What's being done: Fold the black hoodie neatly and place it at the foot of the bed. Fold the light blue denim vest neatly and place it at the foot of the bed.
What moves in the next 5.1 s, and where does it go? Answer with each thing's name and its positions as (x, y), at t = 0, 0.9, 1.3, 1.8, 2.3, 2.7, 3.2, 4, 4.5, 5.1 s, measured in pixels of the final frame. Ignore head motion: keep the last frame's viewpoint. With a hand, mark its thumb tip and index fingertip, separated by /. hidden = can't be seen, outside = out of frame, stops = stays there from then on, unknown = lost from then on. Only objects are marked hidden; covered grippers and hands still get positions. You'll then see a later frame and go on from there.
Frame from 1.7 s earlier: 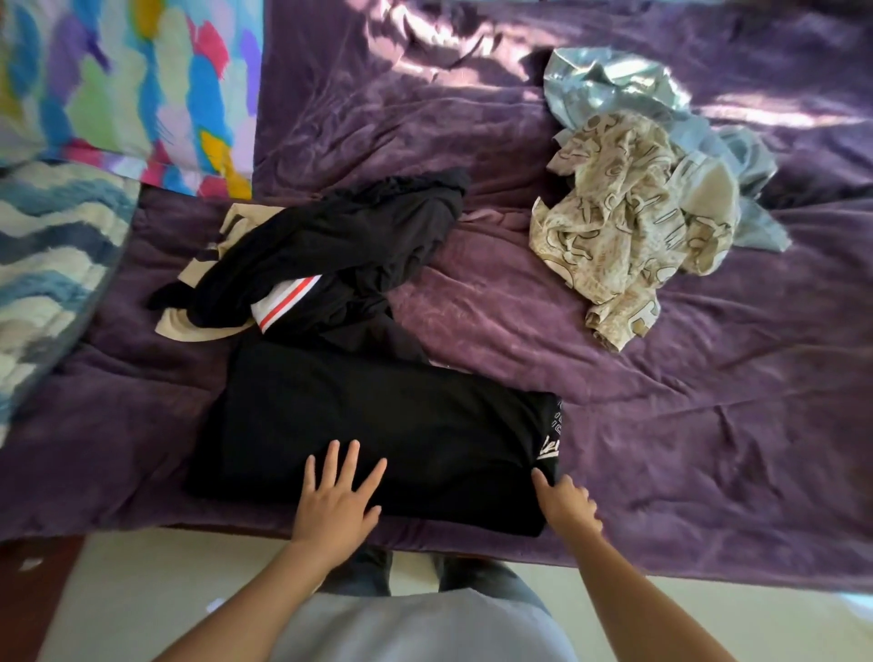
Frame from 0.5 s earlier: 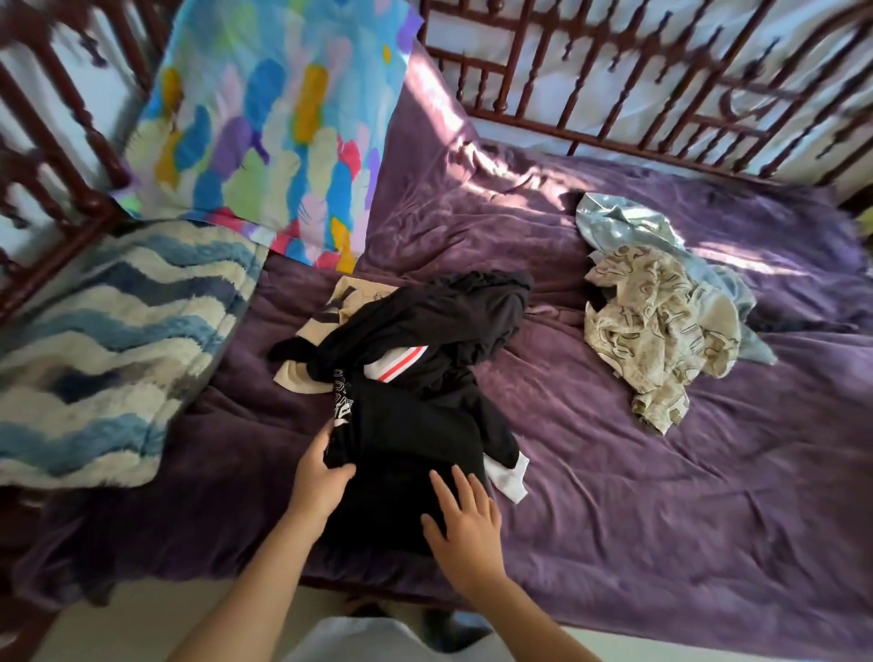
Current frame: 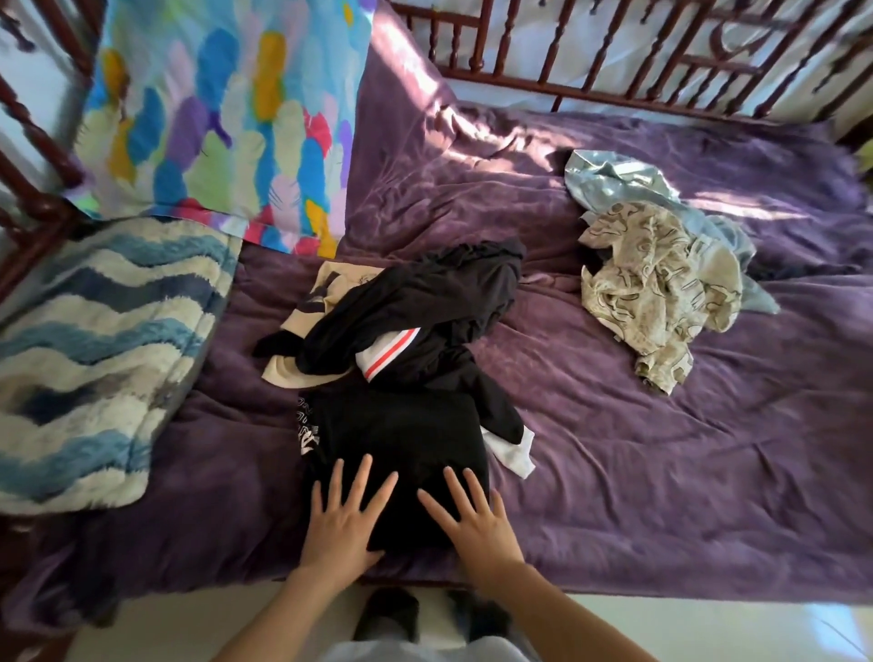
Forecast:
black hoodie with white print: (396, 457) (670, 390) outside outside outside outside outside stops
left hand: (373, 613)/(383, 490) (691, 436)/(753, 401) outside outside outside outside outside outside outside outside
right hand: (456, 605)/(433, 461) (870, 488)/(826, 448) outside outside outside outside outside outside outside outside

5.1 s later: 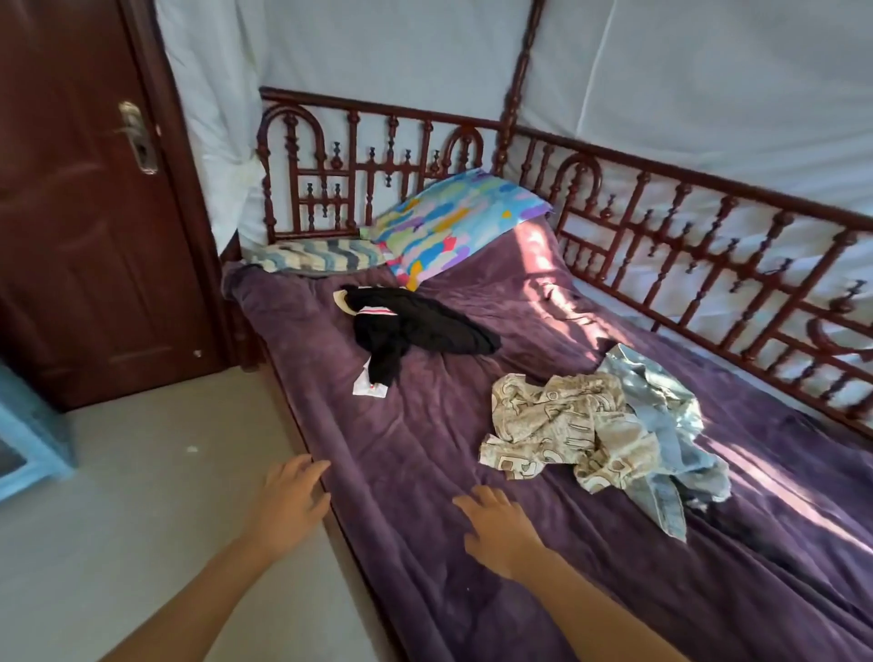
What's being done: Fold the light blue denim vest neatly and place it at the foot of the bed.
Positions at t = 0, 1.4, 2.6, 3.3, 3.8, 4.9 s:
light blue denim vest: (664, 434) (664, 434) (671, 421) (799, 426) (784, 415) (611, 574)
left hand: (324, 508)/(318, 491) (547, 446)/(554, 437) (590, 434)/(600, 419) (728, 355)/(767, 274) (703, 255)/(690, 265) (579, 473)/(575, 472)
right hand: (467, 529)/(452, 489) (649, 547)/(656, 535) (681, 456)/(678, 456) outside unknown

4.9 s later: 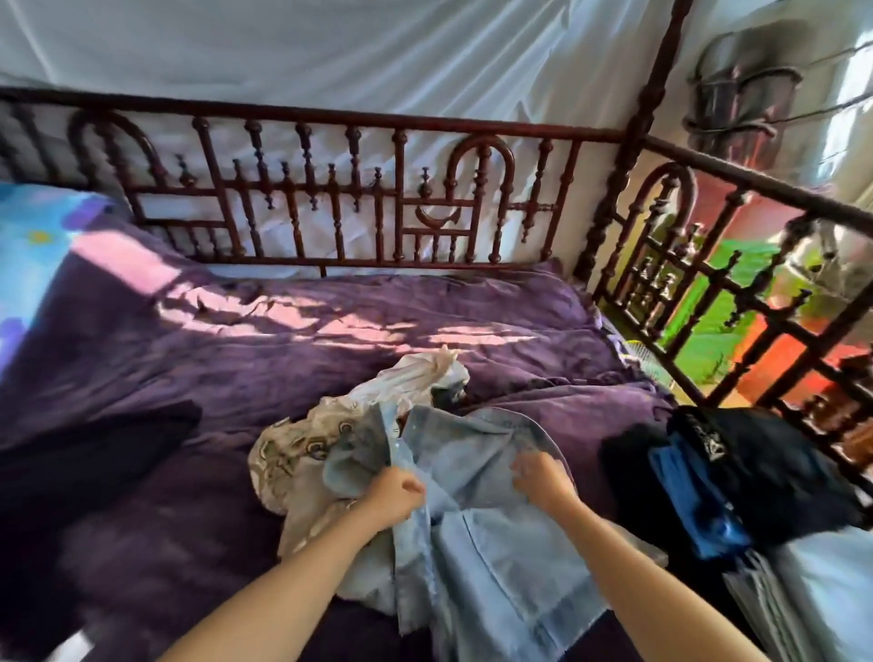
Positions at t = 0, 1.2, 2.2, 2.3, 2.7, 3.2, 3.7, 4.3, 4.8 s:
light blue denim vest: (484, 525) (469, 520) (158, 271) (118, 284) (113, 357) (245, 529) (248, 529) (209, 524) (173, 521)
left hand: (425, 500)/(424, 504) (394, 472)/(386, 466) unknown
right hand: (517, 478)/(510, 472) (383, 392)/(378, 390) outside outside outside unknown

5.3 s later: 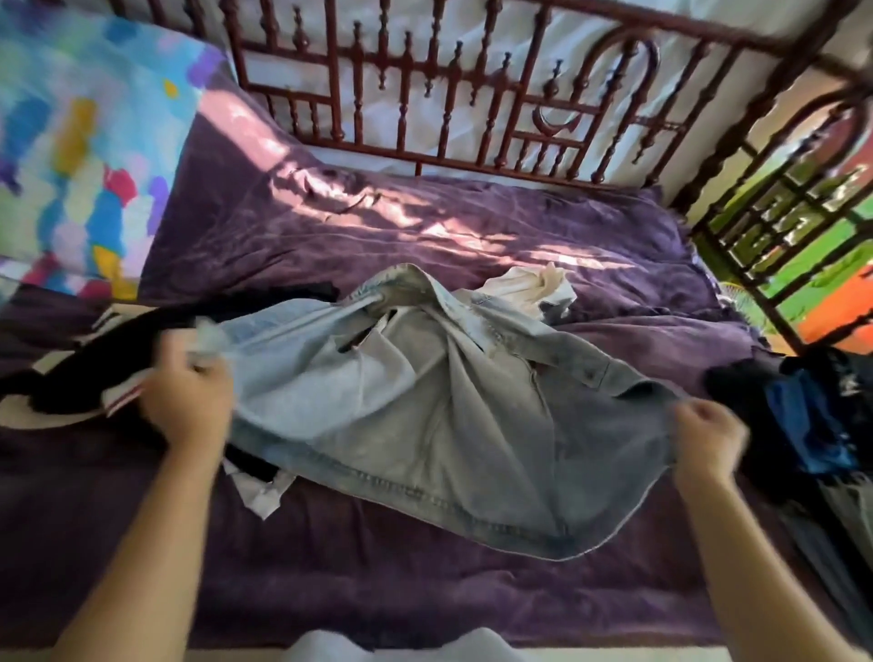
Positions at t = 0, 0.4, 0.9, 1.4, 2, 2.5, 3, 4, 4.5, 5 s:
light blue denim vest: (443, 403) (422, 438) (423, 425) (427, 370) (445, 323) (441, 374) (436, 381) (415, 415) (421, 423) (415, 416)
left hand: (192, 354)/(189, 343) (374, 575)/(377, 563) (376, 413)/(373, 411) (368, 318)/(345, 319) (414, 224)/(413, 227) (351, 416)/(321, 408) (305, 441)/(296, 429) (232, 528)/(231, 495) (270, 575)/(241, 530) (380, 550)/(386, 514)
right hand: (676, 410)/(666, 410) (478, 568)/(488, 572) (455, 433)/(453, 438) (444, 329)/(439, 321) (480, 209)/(472, 211) (459, 465)/(468, 408) (481, 476)/(497, 436) (363, 526)/(389, 500) (410, 548)/(422, 528) (444, 536)/(441, 514)

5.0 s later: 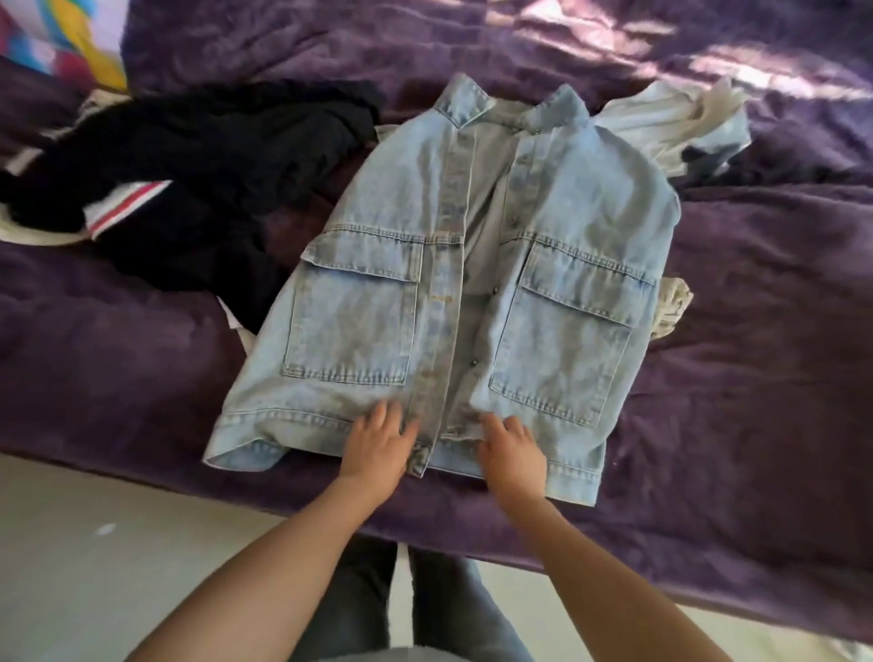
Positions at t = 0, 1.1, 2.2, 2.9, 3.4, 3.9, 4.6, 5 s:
light blue denim vest: (467, 293) (472, 282) (488, 229) (464, 238) (433, 244) (436, 283) (453, 303) (468, 308)
left hand: (399, 445)/(413, 406) (377, 236)/(378, 221) (394, 235)/(381, 194) (321, 368)/(314, 333) (228, 362)/(230, 366) (224, 435)/(205, 436) (286, 455)/(272, 381) (494, 386)/(485, 336)
right hand: (478, 447)/(479, 420) (474, 186)/(471, 190) (434, 175)/(436, 157) (376, 176)/(365, 173) (357, 169)/(333, 130) (382, 353)/(425, 319) (455, 400)/(490, 367) (621, 371)/(645, 361)

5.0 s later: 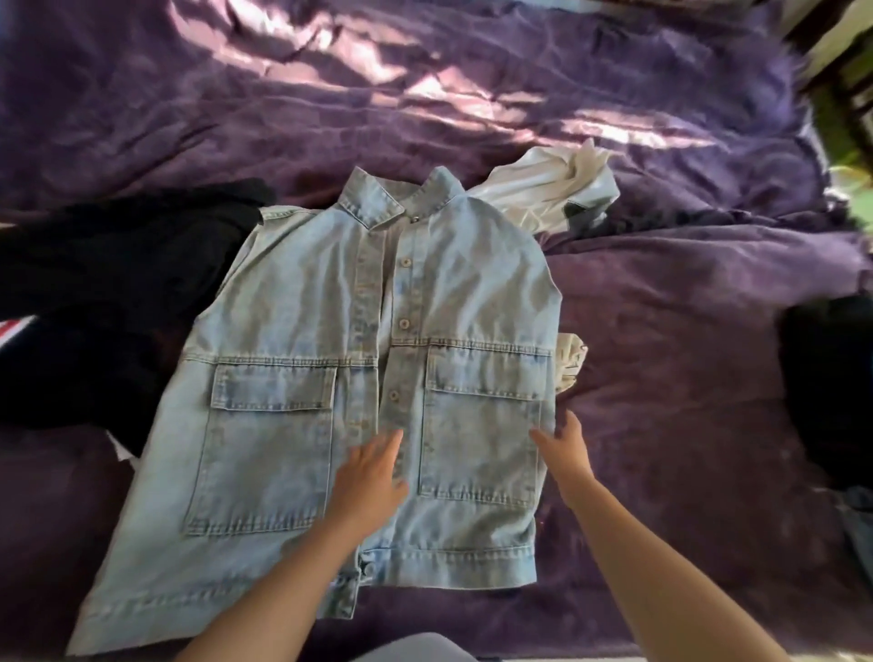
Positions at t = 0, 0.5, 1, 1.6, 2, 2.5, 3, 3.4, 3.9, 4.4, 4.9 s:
light blue denim vest: (375, 396) (386, 392) (380, 404) (374, 412) (354, 423) (278, 432) (255, 424) (258, 412) (254, 416) (261, 406) (281, 351)
left hand: (409, 473)/(397, 420) (415, 482)/(388, 474) (361, 507)/(342, 498) (352, 569)/(356, 571) (361, 539)/(357, 501) (263, 507)/(277, 515) (230, 536)/(234, 530) (101, 583)/(111, 570) (137, 588)/(135, 550) (148, 494)/(119, 472) (211, 351)/(200, 353)
right hand: (531, 433)/(555, 415) (537, 502)/(532, 503) (513, 557)/(516, 564) (516, 592)/(522, 582) (493, 598)/(497, 556) (330, 591)/(337, 508) (202, 628)/(188, 581) (218, 621)/(248, 552) (274, 513)/(292, 480) (300, 329)/(313, 306) (285, 212)/(270, 190)

